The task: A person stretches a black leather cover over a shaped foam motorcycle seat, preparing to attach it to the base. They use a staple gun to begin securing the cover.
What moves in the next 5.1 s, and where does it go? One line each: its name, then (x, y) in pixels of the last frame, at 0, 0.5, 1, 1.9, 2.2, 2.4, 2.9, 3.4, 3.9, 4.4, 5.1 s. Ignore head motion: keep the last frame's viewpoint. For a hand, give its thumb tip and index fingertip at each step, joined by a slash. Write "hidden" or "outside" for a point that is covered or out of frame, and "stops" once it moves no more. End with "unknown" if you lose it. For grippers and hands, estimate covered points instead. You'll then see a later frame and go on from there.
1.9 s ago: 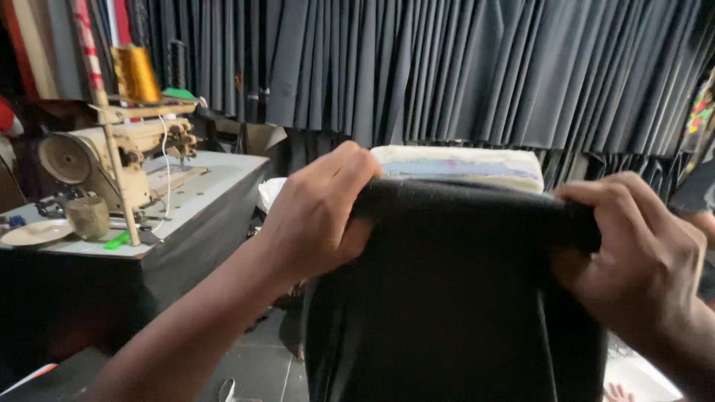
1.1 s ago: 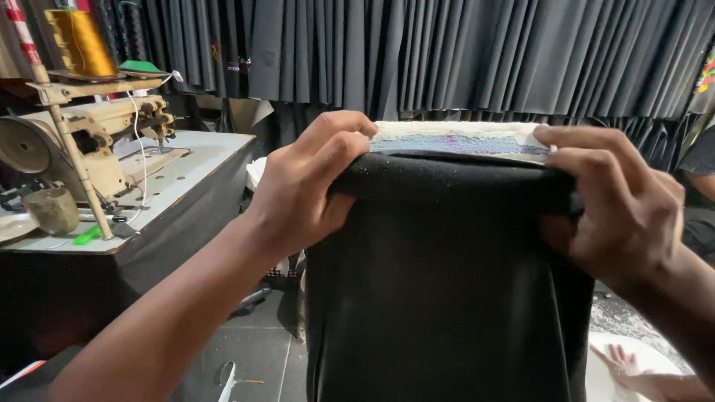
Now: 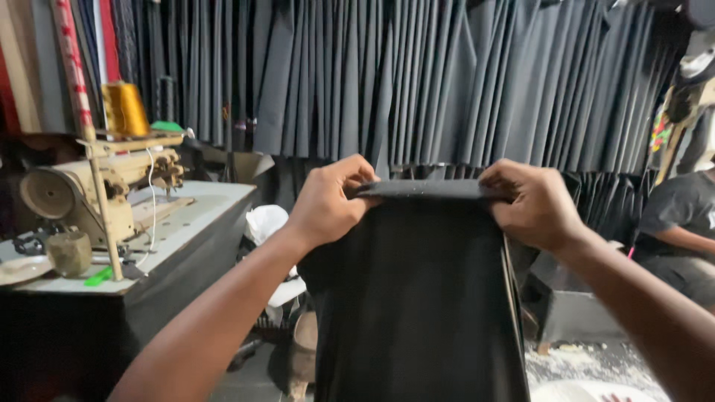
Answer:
black leather seat cover: (419, 293) (422, 284) (422, 286) (431, 307) (433, 302) (434, 307) (430, 310) (429, 302) (429, 290) (437, 290) (437, 293)
layered foam motorcycle seat: hidden hidden hidden (446, 199) (444, 193) (445, 198) (443, 202) (449, 193) (448, 180) hidden hidden
left hand: (378, 204)/(378, 190) (370, 189)/(373, 193) (388, 173)/(387, 191) (381, 228)/(361, 257) (380, 214)/(385, 202) (389, 225)/(387, 225) (367, 250)/(379, 218) (367, 217)/(379, 205) (392, 206)/(395, 195) (402, 200)/(398, 196) (410, 197)/(386, 194)
right hand: (492, 207)/(477, 188) (498, 198)/(484, 194) (504, 190)/(492, 196) (525, 247)/(532, 249) (507, 241)/(509, 213) (512, 237)/(518, 232) (525, 284)/(518, 256) (523, 244)/(535, 221) (526, 213)/(526, 198) (509, 212)/(514, 195) (506, 219)/(504, 201)

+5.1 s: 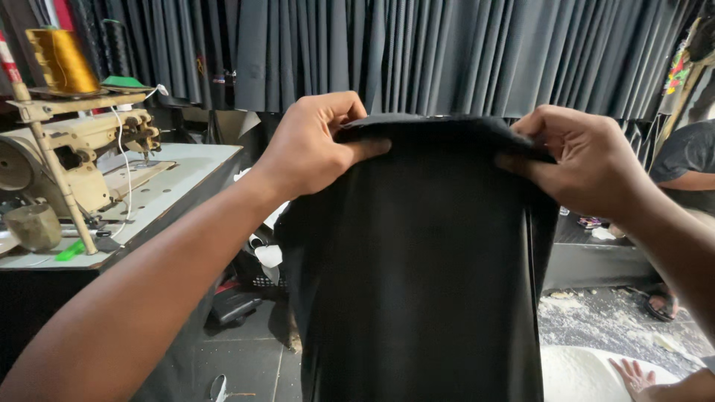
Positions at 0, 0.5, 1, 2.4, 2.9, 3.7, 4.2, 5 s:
black leather seat cover: (420, 262) (429, 261) (425, 262) (431, 253) (435, 293) (418, 274) (423, 270) (427, 265)
layered foam motorcycle seat: hidden hidden hidden hidden (477, 161) (445, 150) (440, 145) hidden
left hand: (390, 153)/(360, 150) (398, 133)/(360, 137) (385, 134)/(348, 142) (426, 158)/(391, 143) (398, 158)/(402, 187) (385, 181)/(370, 168) (387, 177)/(379, 155) (395, 151)/(369, 149)
right hand: (503, 176)/(502, 155) (503, 143)/(531, 165) (502, 136)/(549, 155) (483, 151)/(496, 157) (534, 206)/(535, 208) (495, 206)/(501, 172) (491, 195)/(506, 164) (496, 158)/(539, 159)

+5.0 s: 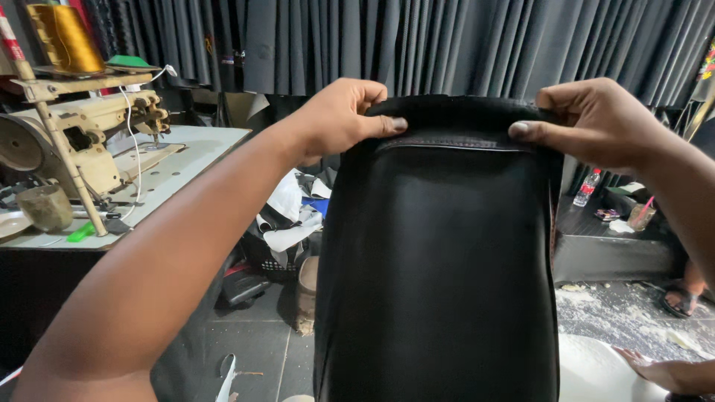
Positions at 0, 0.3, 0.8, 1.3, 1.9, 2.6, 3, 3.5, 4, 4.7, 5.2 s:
black leather seat cover: (438, 255) (439, 261) (431, 271) (435, 285) (440, 294) (472, 292) (446, 290) (440, 288) (456, 285) (455, 284) (445, 275)
left hand: (407, 134)/(380, 131) (405, 126)/(380, 131) (428, 121)/(403, 147) (438, 122)/(446, 111) (506, 154)/(454, 155) (510, 161)/(461, 169) (507, 156)/(461, 172) (355, 163)/(368, 184) (362, 195)/(372, 210) (352, 191)/(370, 192) (321, 206)/(333, 200)
right hand: (517, 141)/(565, 144) (500, 132)/(509, 143) (501, 114)/(492, 140) (500, 144)/(491, 157) (534, 141)/(552, 180) (580, 170)/(595, 204) (513, 179)/(500, 182) (517, 191)/(513, 199) (612, 181)/(588, 246) (591, 201)/(564, 203) (567, 202)/(552, 203)

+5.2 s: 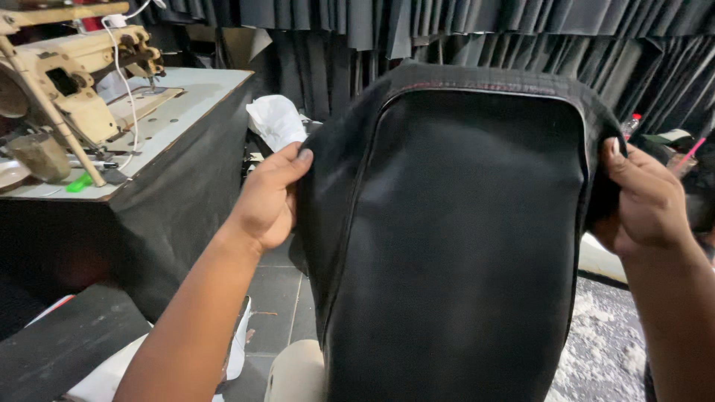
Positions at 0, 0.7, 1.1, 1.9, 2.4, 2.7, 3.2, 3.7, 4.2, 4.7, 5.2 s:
black leather seat cover: (452, 237) (454, 237) (458, 233) (451, 220) (450, 236) (454, 236) (454, 236) (446, 238) (460, 217) (451, 230) (452, 220)
left hand: (313, 159)/(327, 152) (340, 144)/(345, 117) (318, 109)/(312, 127) (375, 31)/(354, 72) (418, 83)/(385, 103) (480, 96)/(452, 95) (483, 89)/(434, 114) (450, 73)/(441, 114) (431, 102)/(435, 95) (394, 85)/(409, 74) (437, 66)/(375, 58)
right hand: (606, 154)/(587, 155) (598, 152)/(591, 145) (616, 137)/(625, 128) (568, 62)/(539, 106) (560, 83)/(540, 128) (573, 82)/(534, 101) (567, 65)/(577, 110) (558, 63)/(542, 104) (548, 89)/(560, 103) (569, 101)/(575, 81) (610, 79)/(639, 105)

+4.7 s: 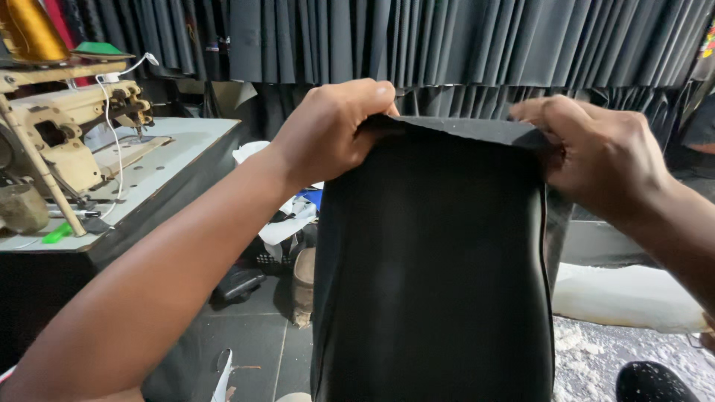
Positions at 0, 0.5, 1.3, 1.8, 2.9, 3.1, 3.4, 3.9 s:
black leather seat cover: (436, 262) (436, 252) (438, 251) (431, 236) (436, 228) (437, 233) (467, 265) outside
left hand: (377, 133)/(390, 124) (413, 117)/(360, 111) (407, 139)/(381, 132) (403, 99)/(391, 118) (402, 126)/(391, 133) (426, 113)/(415, 138) (422, 113)/(404, 166) (409, 364)/(365, 399)
right hand: (528, 145)/(531, 128) (560, 126)/(586, 147) (529, 144)/(522, 129) (521, 116)/(528, 118) (487, 128)/(472, 147) (499, 105)/(496, 127) (558, 138)/(546, 161) (524, 350)/(530, 374)

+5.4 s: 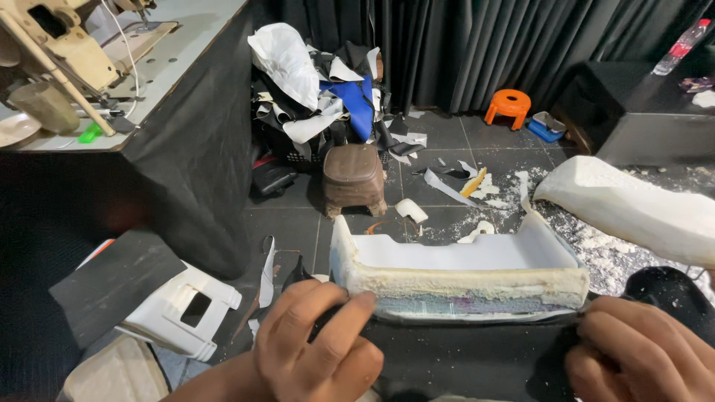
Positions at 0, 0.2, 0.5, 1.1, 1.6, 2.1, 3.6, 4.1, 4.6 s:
black leather seat cover: (464, 360) (472, 365) (478, 380) outside outside outside outside outside (492, 389)
left hand: (347, 329)/(347, 357) (386, 344)/(388, 340) (379, 361)/(397, 344) (378, 377)/(398, 384) (382, 388)/(401, 395) (410, 392)/(426, 385) outside (415, 397)/(422, 384) (385, 354)/(408, 355)
right hand: (588, 321)/(583, 325) (576, 367)/(568, 336) (583, 370)/(573, 341) (582, 390)/(569, 386) outside/(571, 391) outside/(546, 383) outside/(571, 377) outside/(574, 393) (645, 375)/(597, 358)

